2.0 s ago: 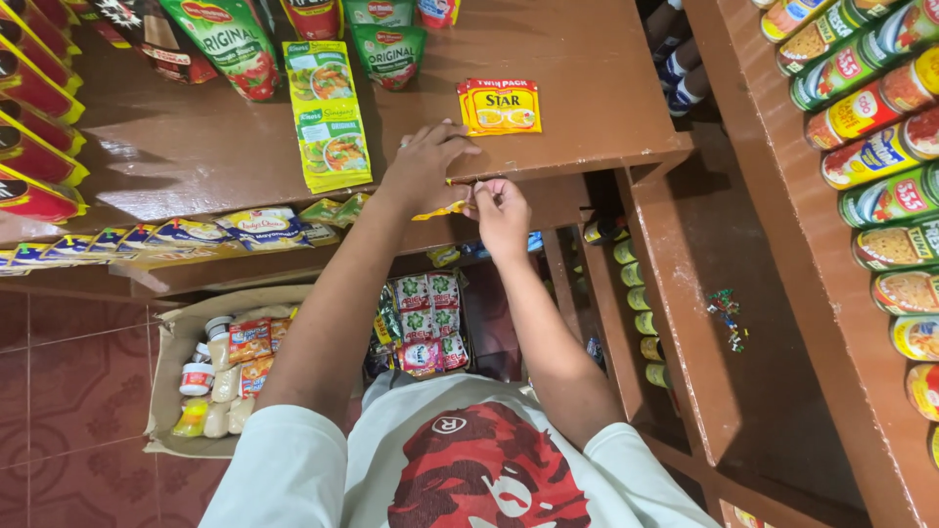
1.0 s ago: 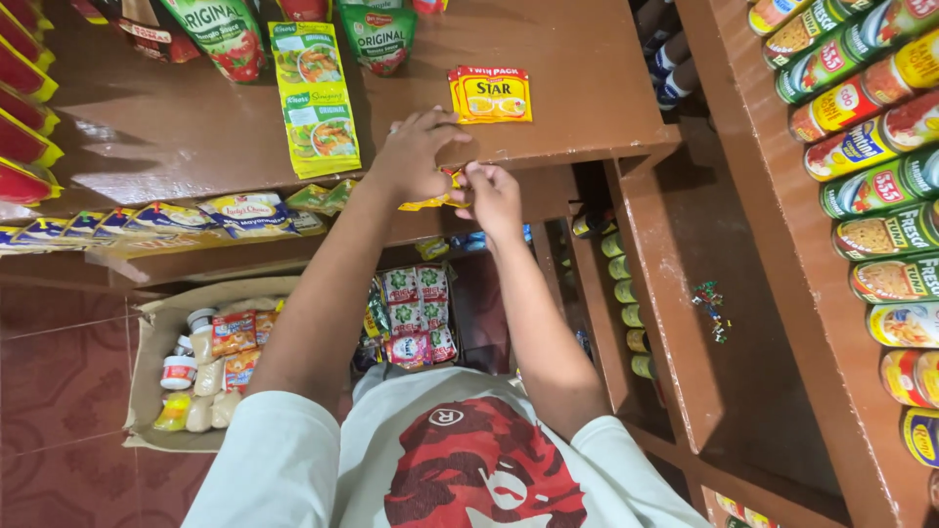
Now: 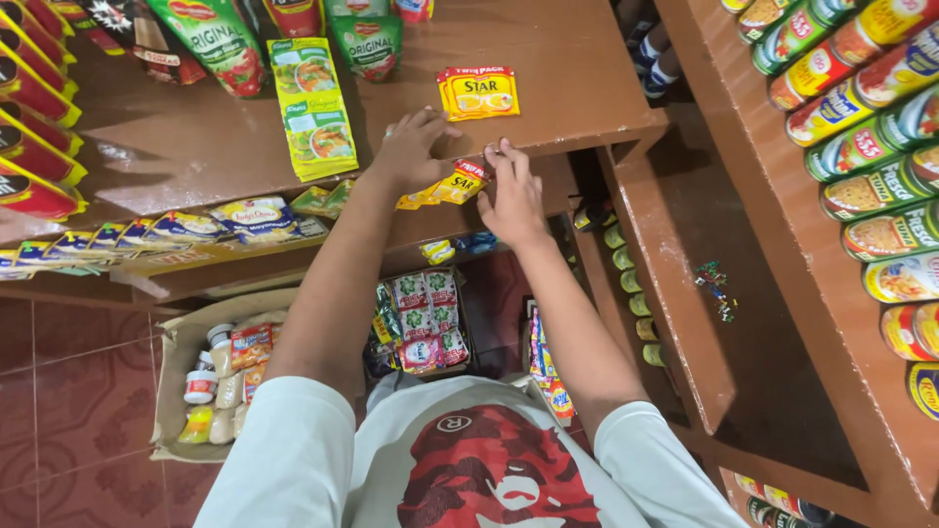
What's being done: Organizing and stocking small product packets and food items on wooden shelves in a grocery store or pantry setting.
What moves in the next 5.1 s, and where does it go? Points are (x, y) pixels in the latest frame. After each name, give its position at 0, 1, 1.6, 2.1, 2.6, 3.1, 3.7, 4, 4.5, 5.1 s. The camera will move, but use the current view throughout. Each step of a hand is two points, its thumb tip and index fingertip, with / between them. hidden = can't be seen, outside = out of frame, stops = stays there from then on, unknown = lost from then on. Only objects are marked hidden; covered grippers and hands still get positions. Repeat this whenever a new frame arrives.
yellow Star margarine sachet: (483, 94) (484, 87) (487, 99) (487, 105) (489, 133) (632, 260) (680, 273) (683, 272) (677, 270) (665, 266)
left hand: (450, 170)/(454, 134) (456, 103)/(446, 96) (452, 93)/(447, 92) (451, 98)/(448, 101) (464, 100)/(460, 103) (646, 229)/(641, 233) (679, 247)/(674, 247) (685, 247)/(680, 245) (678, 246)/(672, 247) (661, 237)/(655, 237)
right hand: (483, 199)/(491, 150) (499, 108)/(517, 99) (500, 106)/(496, 98) (514, 82)/(496, 94) (520, 136)/(519, 142) (646, 282)/(644, 280) (712, 266)/(723, 272) (708, 271)/(719, 272) (708, 286)/(715, 275) (731, 277)/(739, 278)

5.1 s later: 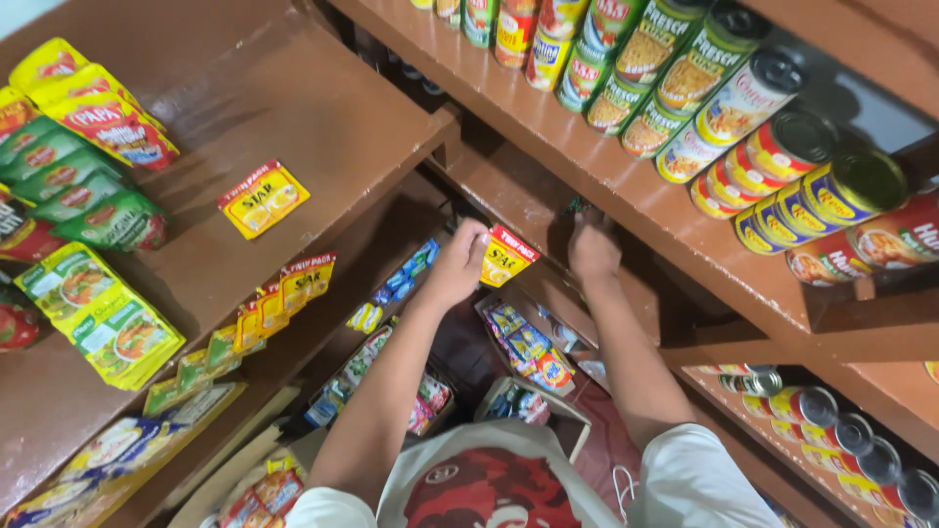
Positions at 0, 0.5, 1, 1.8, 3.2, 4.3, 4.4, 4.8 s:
yellow Star margarine sachet: (505, 257) (469, 270) (396, 289) (371, 304) (375, 307) (373, 322) (367, 323) (351, 309)
small push pin: hidden (478, 244) (394, 280) (365, 298) (372, 299) (362, 302) (357, 304) (337, 292)
left hand: (486, 235)/(484, 236) (456, 247)/(462, 243) (385, 281)/(384, 276) (355, 299)/(349, 302) (357, 312)/(350, 313) (349, 314)/(348, 309) (347, 314)/(346, 311) (323, 309)/(325, 299)
right hand: (579, 218)/(587, 214) (483, 247)/(486, 248) (399, 280)/(403, 274) (371, 297)/(379, 294) (380, 300)/(383, 298) (370, 300)/(376, 296) (358, 308)/(367, 306) (345, 294)/(346, 297)

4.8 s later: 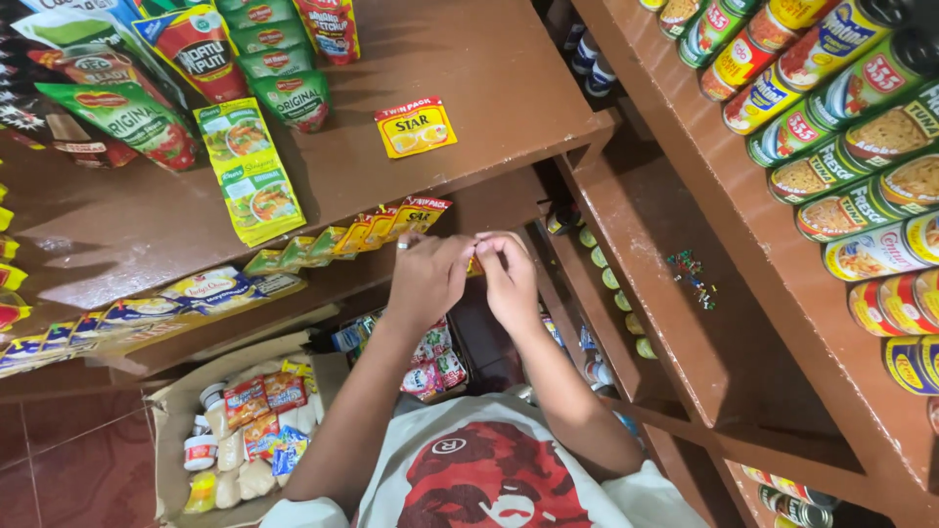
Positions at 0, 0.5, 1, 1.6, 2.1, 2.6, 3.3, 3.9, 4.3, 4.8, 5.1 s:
yellow Star margarine sachet: (474, 263) (448, 218) (433, 205) (432, 206) (432, 207) (435, 202) (435, 204) (447, 200) stops
yellow Star margarine sachet: (415, 128) (415, 128) (415, 128) (415, 128) (415, 128) (415, 128) (415, 128) (406, 123) (406, 129) (426, 149) (425, 161)
left hand: (469, 251)/(474, 243) (409, 180)/(406, 160) (425, 186)/(415, 168) (425, 183)/(416, 165) (421, 182)/(415, 165) (416, 180)/(414, 165) (416, 181)/(414, 165) (376, 159)/(368, 123) (383, 153)/(361, 121) (389, 150)/(368, 130) (392, 154)/(372, 135)
right hand: (483, 247)/(481, 250) (458, 199)/(464, 198) (446, 191)/(453, 190) (444, 190)/(451, 191) (440, 186)/(446, 188) (444, 190)/(451, 183) (442, 189)/(451, 185) (413, 123)/(410, 95) (384, 118)/(384, 101) (394, 136)/(405, 117) (397, 131)/(415, 122)

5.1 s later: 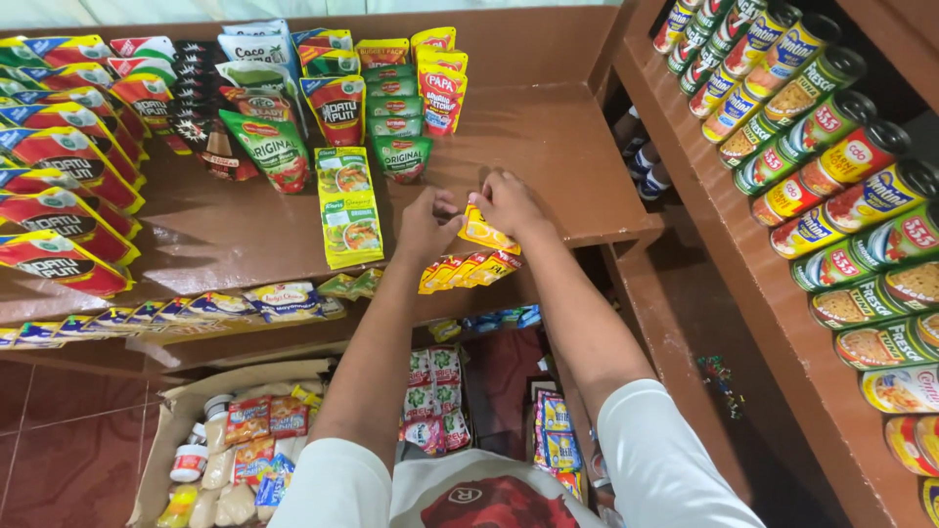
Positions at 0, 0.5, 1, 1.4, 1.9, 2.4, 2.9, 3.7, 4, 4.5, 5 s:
yellow Star margarine sachet: (487, 230) (488, 229) (477, 219) (470, 221) (470, 220) (471, 226) (548, 241) (672, 410) (677, 396) (692, 396) (706, 397)
left hand: (464, 219)/(450, 200) (471, 233)/(453, 202) (452, 209)/(447, 206) (448, 207)/(445, 203) (448, 206)/(445, 203) (449, 205)/(446, 205) (550, 231)/(550, 220) (671, 386)/(667, 378) (673, 381)/(671, 381) (688, 382)/(686, 380) (702, 380)/(702, 376)
right hand: (471, 200)/(488, 196) (479, 199)/(484, 202) (464, 191)/(465, 191) (464, 192)/(459, 186) (463, 184)/(465, 187) (465, 191)/(466, 194) (562, 226)/(558, 226) (679, 386)/(679, 374) (707, 381)/(682, 372) (727, 386)/(751, 389) (737, 400)/(735, 404)

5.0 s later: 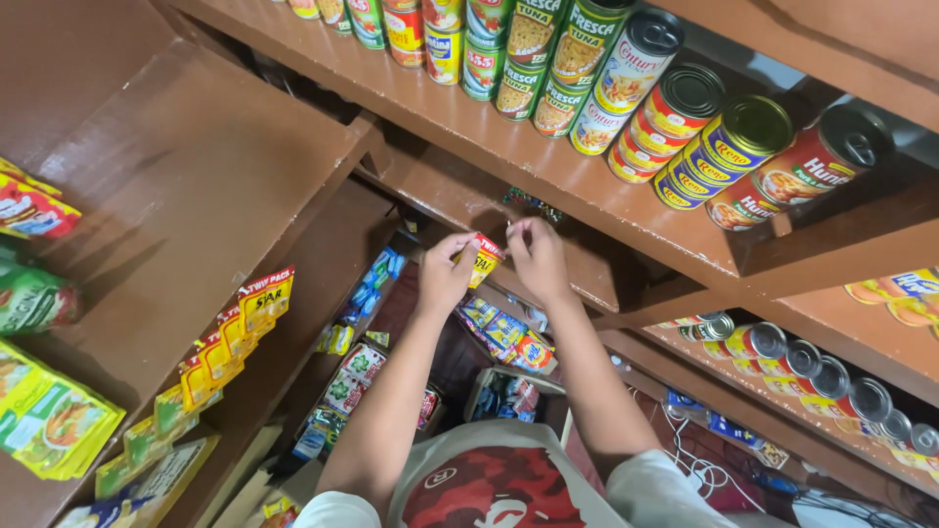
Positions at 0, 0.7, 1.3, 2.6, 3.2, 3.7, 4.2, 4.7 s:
yellow Star margarine sachet: (481, 260) (451, 274) hidden (236, 312) stops
small push pin: (509, 223) (474, 257) (462, 268) (251, 293) stops
left hand: (475, 243)/(476, 238) (463, 259)/(467, 257) (445, 278)/(452, 276) (251, 321)/(208, 280) (241, 314)/(210, 280) stops
right hand: (513, 232)/(516, 234) (478, 264)/(483, 265) (466, 274)/(470, 275) (254, 288)/(260, 288) stops

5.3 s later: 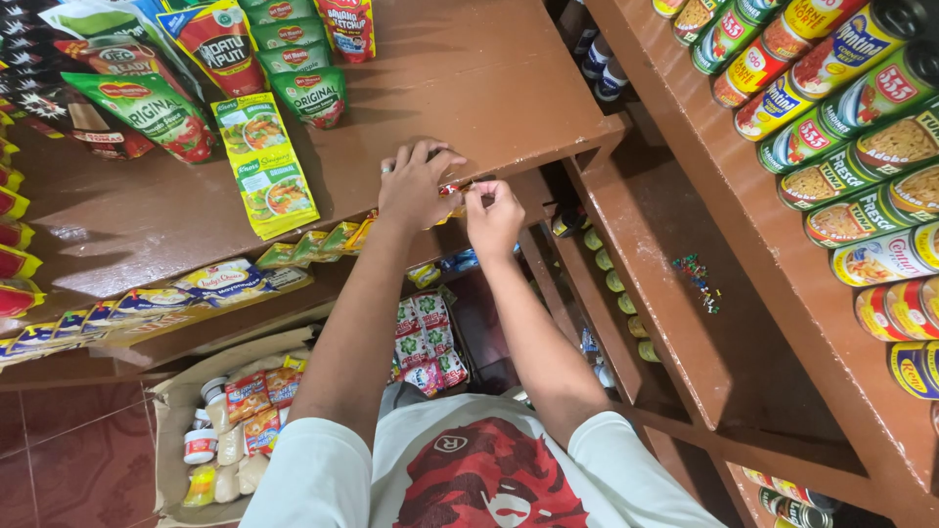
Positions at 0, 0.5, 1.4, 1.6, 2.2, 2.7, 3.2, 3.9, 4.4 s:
yellow Star margarine sachet: (453, 195) (453, 194) (453, 189) (452, 192) (452, 190) (442, 215) (445, 204) stops
left hand: (457, 203)/(460, 164) (457, 202)/(459, 163) (459, 197)/(460, 159) (456, 195)/(460, 158) (459, 201)/(458, 160) (459, 194)/(459, 161) (461, 171)/(458, 155) stops

